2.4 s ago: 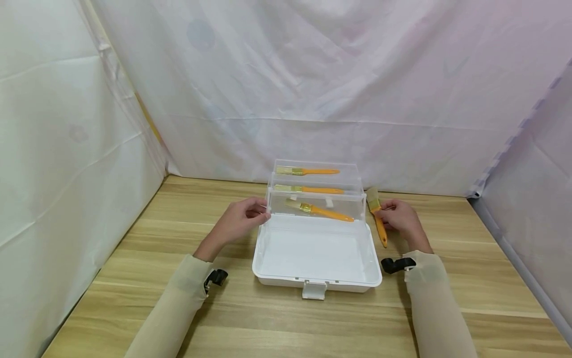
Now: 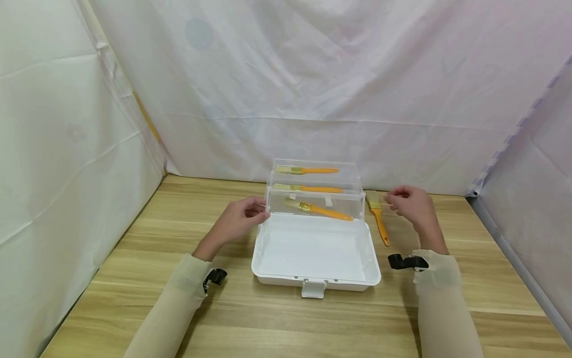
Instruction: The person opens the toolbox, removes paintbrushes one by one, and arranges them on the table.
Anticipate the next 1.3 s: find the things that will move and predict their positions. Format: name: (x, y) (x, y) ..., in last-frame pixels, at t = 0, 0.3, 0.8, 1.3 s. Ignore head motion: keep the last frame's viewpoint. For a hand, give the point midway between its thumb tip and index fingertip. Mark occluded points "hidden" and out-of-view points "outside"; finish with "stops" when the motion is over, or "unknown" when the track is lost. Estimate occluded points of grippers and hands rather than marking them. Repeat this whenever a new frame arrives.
right hand: (389, 195) (382, 192) (366, 192) (347, 198)

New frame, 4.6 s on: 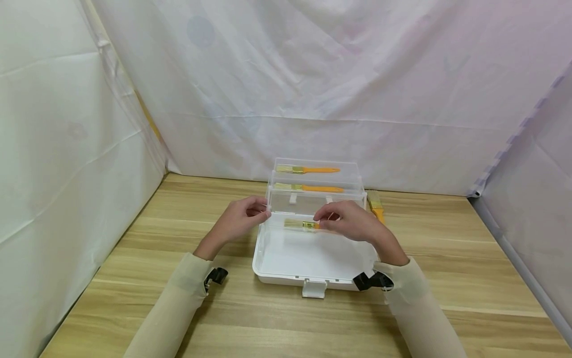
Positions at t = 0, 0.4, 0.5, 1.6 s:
orange-handled paintbrush: (319, 226) (320, 227) (320, 227) (328, 219)

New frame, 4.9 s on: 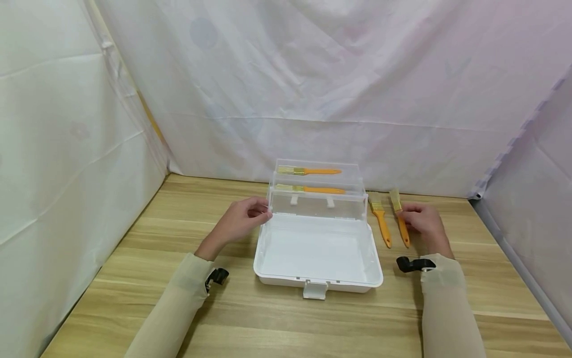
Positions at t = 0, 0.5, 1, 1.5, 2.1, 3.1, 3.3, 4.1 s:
right hand: (402, 211) (402, 213) (403, 215) (404, 215) (405, 216) (405, 211) (403, 208) (396, 200)

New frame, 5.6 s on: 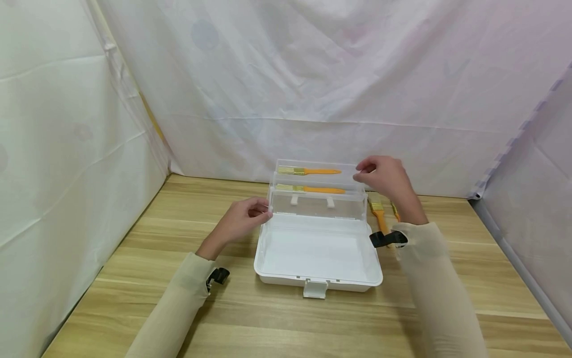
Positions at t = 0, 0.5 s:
right hand: (358, 173) (337, 175)

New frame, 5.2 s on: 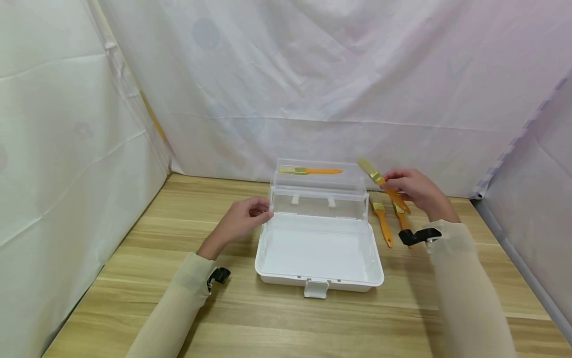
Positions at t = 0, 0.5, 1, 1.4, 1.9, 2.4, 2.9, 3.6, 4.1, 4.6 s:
orange-handled paintbrush: hidden (396, 196) (407, 208) (417, 213) (421, 217) stops

